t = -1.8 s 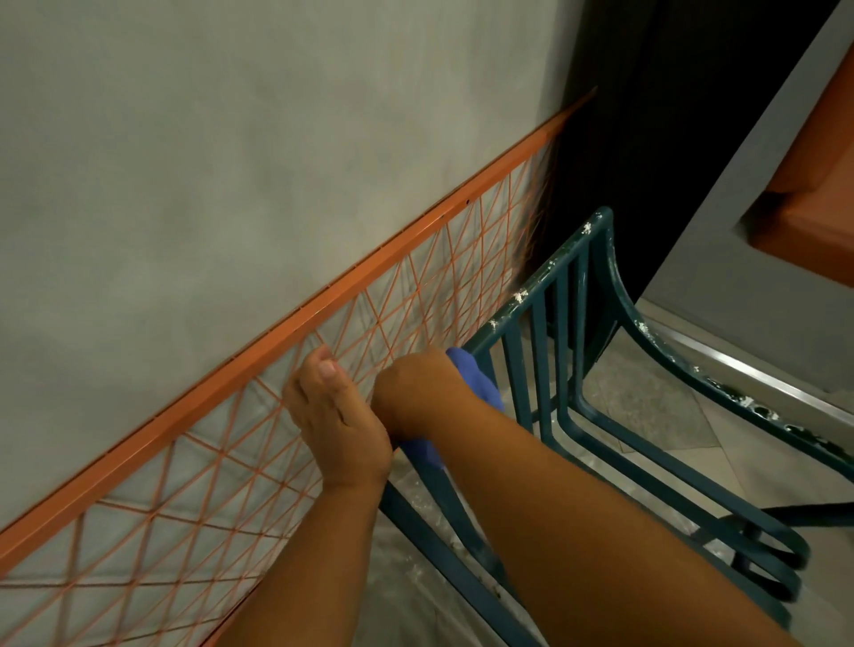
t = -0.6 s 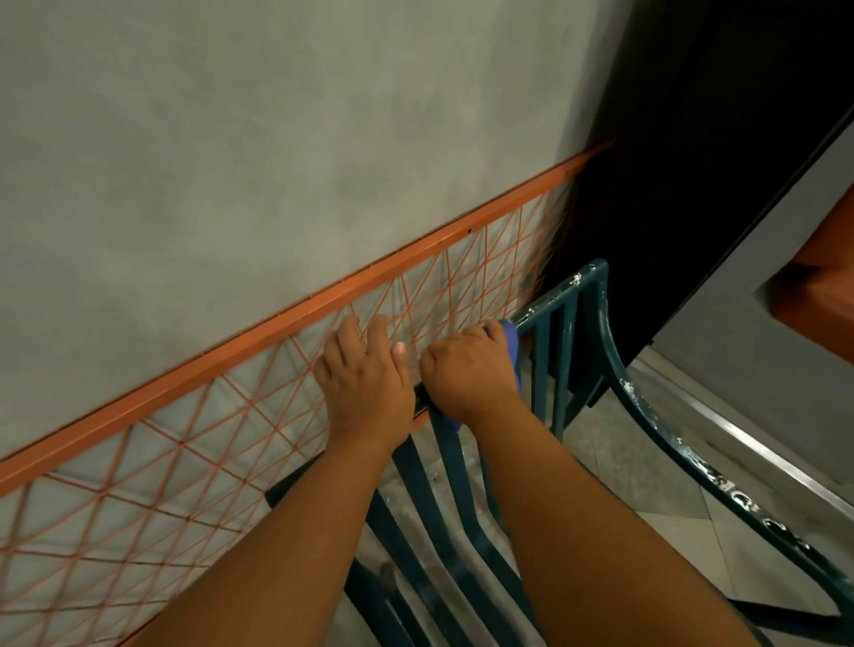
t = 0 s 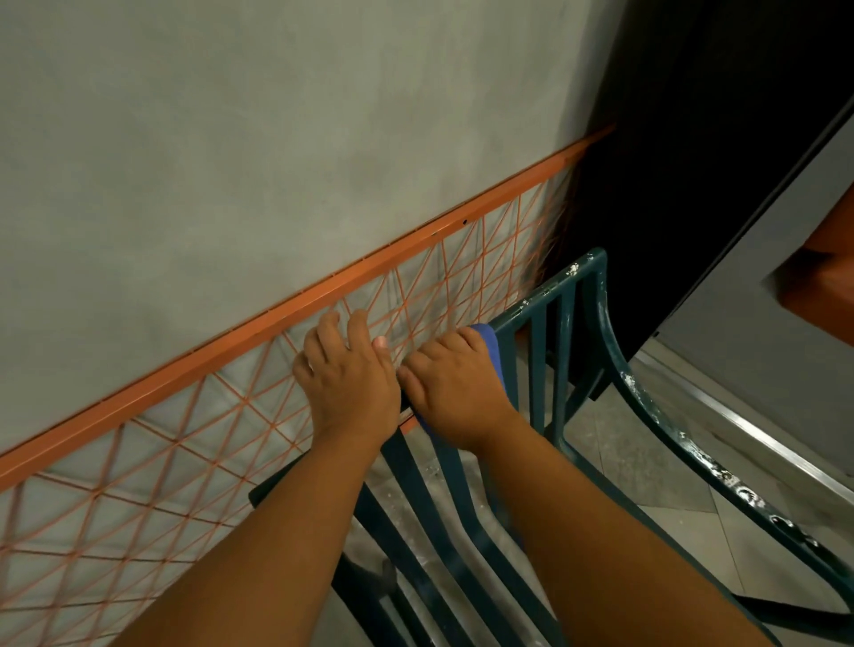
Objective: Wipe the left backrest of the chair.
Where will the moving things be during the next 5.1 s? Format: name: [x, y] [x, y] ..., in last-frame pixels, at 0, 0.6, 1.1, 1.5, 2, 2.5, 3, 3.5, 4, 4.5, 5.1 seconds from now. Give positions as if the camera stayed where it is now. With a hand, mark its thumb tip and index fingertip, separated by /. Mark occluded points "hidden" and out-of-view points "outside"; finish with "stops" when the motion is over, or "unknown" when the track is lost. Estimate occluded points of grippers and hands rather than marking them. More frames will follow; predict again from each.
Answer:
blue cleaning cloth: [488, 350] [451, 394] [499, 341] [508, 309] [539, 286] [549, 277] [550, 280] [539, 306] [545, 342] [548, 343] [573, 313]
left hand: [373, 344]/[354, 318] [374, 344]/[357, 316] [412, 338]/[396, 313] [455, 316]/[444, 274] [461, 313]/[447, 266] [460, 313]/[448, 267] [455, 311]/[445, 266] [457, 316]/[445, 270] [456, 315]/[448, 270] [514, 289]/[519, 249] [530, 287]/[532, 248]
right hand: [406, 367]/[417, 382] [415, 339]/[447, 367] [521, 330]/[525, 304] [492, 338]/[487, 303] [526, 297]/[516, 276] [527, 290]/[515, 279] [510, 291]/[501, 288] [520, 322]/[549, 290] [531, 352]/[558, 329] [576, 331]/[598, 311] [555, 330]/[585, 298]

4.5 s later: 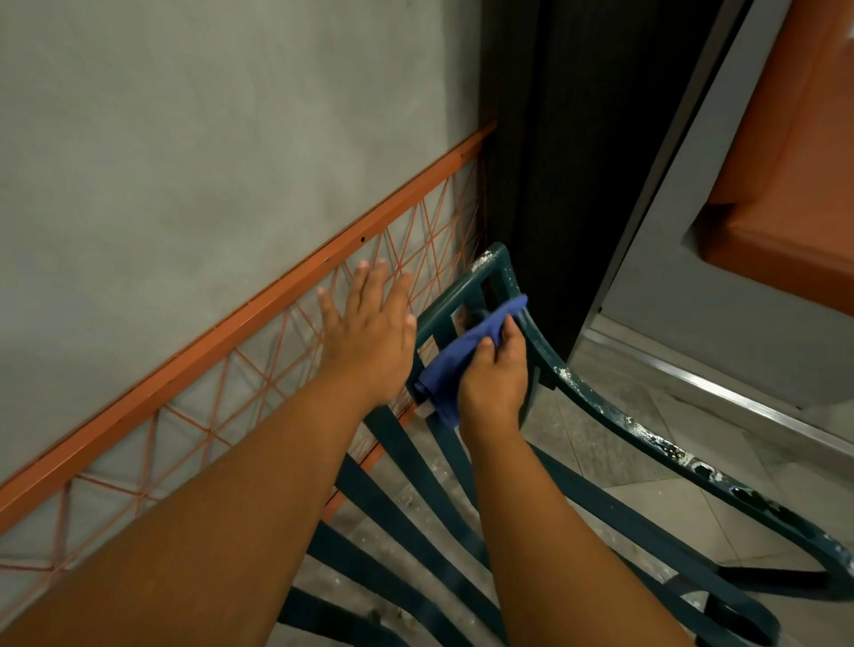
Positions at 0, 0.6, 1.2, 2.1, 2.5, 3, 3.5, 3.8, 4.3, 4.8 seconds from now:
blue cleaning cloth: [462, 358] [486, 317] [488, 295] [499, 288] [491, 277] [493, 263] [497, 297] [508, 317] [519, 272] [495, 247]
left hand: [404, 308]/[402, 262] [422, 302]/[420, 257] [424, 302]/[415, 262] [423, 300]/[410, 250] [422, 298]/[405, 240] [424, 297]/[409, 240] [422, 298]/[410, 243] [423, 298]/[412, 243] [424, 299]/[415, 250] [425, 301]/[416, 252]
right hand: [487, 339]/[508, 312] [471, 339]/[494, 299] [501, 295]/[523, 258] [449, 262]/[468, 276] [453, 260]/[457, 282] [466, 251]/[456, 259] [482, 233]/[474, 253] [507, 257]/[494, 274] [504, 284]/[516, 253] [477, 253]/[469, 226]

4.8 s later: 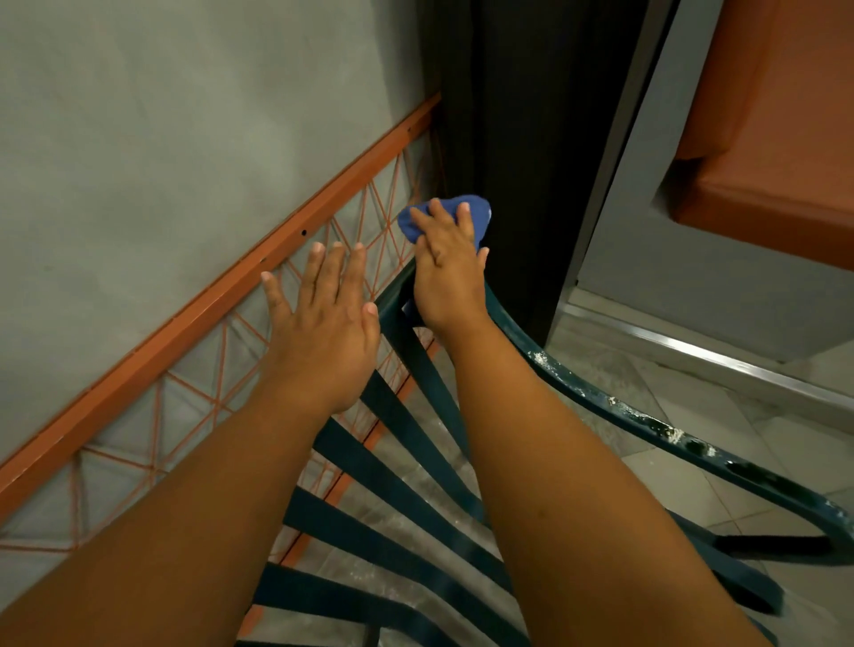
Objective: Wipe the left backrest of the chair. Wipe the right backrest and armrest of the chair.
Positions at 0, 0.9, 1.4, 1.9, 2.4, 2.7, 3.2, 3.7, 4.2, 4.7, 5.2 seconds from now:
blue cleaning cloth: [446, 227] [468, 302] [486, 269] [496, 349] [505, 362] [534, 344] [554, 359] [494, 346] [553, 367] [569, 408] [581, 423]
left hand: [366, 298]/[351, 241] [368, 297]/[358, 242] [383, 294]/[390, 240] [441, 289]/[459, 239] [439, 287]/[462, 231] [436, 287]/[460, 230] [436, 288]/[461, 229] [436, 288]/[456, 231] [442, 304]/[466, 238] [490, 384]/[529, 327] [493, 386]/[530, 329]
right hand: [425, 236]/[413, 206] [478, 240]/[463, 249] [500, 259]/[518, 232] [499, 321]/[504, 306] [506, 351]/[515, 327] [520, 371]/[530, 314] [532, 397]/[538, 340] [509, 315]/[494, 317] [530, 364]/[545, 326] [554, 361]/[551, 358] [584, 364]/[581, 386]

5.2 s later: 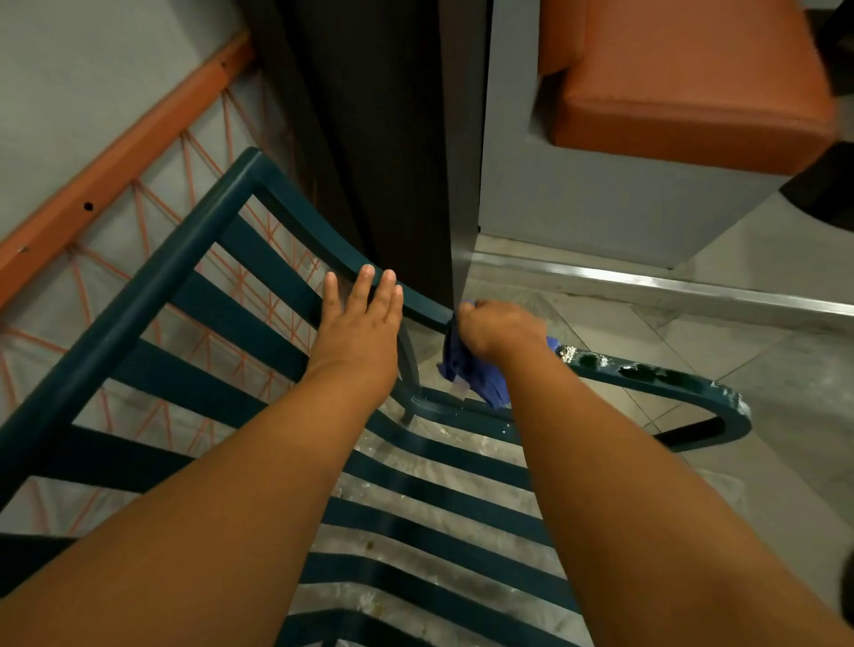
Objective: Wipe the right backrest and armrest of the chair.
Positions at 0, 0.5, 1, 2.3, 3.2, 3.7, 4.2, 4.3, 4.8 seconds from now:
blue cleaning cloth: [478, 365] [474, 345] [468, 346] [503, 329] [545, 367] [546, 356] [550, 345] [576, 351] [594, 357]
left hand: [371, 347]/[396, 273] [374, 351]/[399, 275] [370, 357]/[399, 277] [381, 350]/[404, 277] [446, 387]/[484, 311] [454, 394]/[484, 315] [452, 400]/[483, 315] [451, 402]/[483, 316] [447, 411]/[481, 316]
right hand: [467, 301]/[473, 327] [441, 337]/[462, 319] [465, 308]/[481, 326] [496, 366]/[469, 312] [509, 342]/[516, 324] [506, 363]/[513, 326] [524, 373]/[514, 323] [552, 382]/[543, 334] [566, 378]/[560, 336]

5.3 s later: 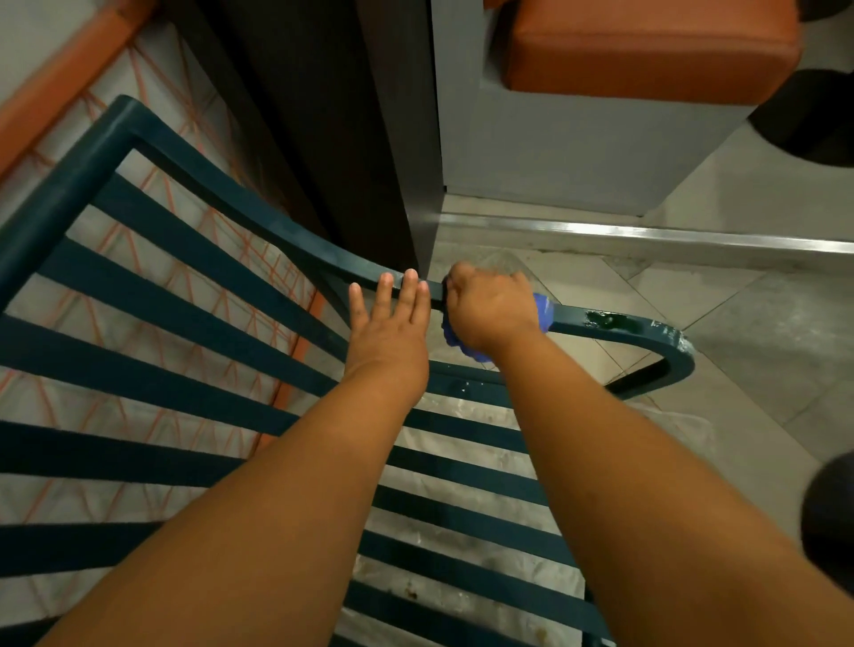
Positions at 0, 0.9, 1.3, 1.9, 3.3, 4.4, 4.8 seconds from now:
blue cleaning cloth: [499, 317] [542, 316] [571, 311] [609, 320] [703, 315] [653, 363] [632, 362]
left hand: [391, 369]/[419, 273] [439, 324]/[427, 270] [504, 301]/[498, 268] [505, 303]/[501, 265] [587, 301]/[589, 254] [604, 300]/[599, 267] [603, 299]/[599, 267]
right hand: [450, 286]/[454, 290] [491, 318]/[487, 280] [544, 351]/[525, 297] [589, 331]/[574, 301] [707, 339]/[720, 303] [644, 301]/[635, 331] [619, 291]/[620, 329]

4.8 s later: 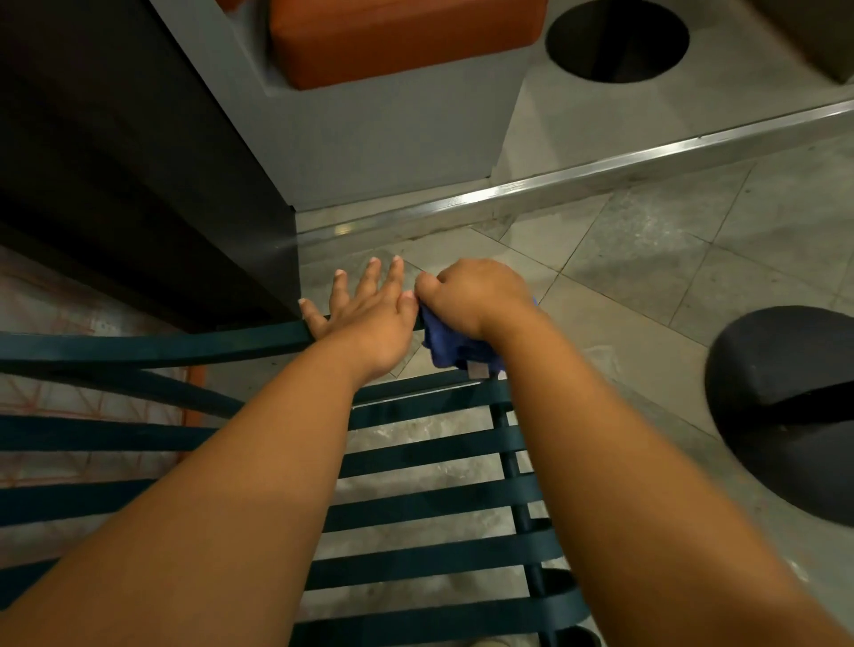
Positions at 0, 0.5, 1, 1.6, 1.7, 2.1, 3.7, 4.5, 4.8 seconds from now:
blue cleaning cloth: [462, 340] [459, 312] [462, 321] [492, 334] [487, 325] [507, 341] [498, 363] [501, 356] [507, 359]
left hand: [406, 287]/[398, 253] [407, 286]/[397, 249] [406, 285]/[396, 248] [408, 288]/[398, 250] [407, 286]/[399, 251] [449, 273]/[444, 221] [491, 270]/[498, 215] stops
right hand: [420, 273]/[440, 310] [489, 282]/[470, 293] [492, 285]/[469, 293] [530, 300]/[499, 297] [522, 290]/[491, 288] [534, 329]/[524, 301] [491, 333]/[490, 347] [503, 320]/[498, 339] [507, 315]/[490, 334]

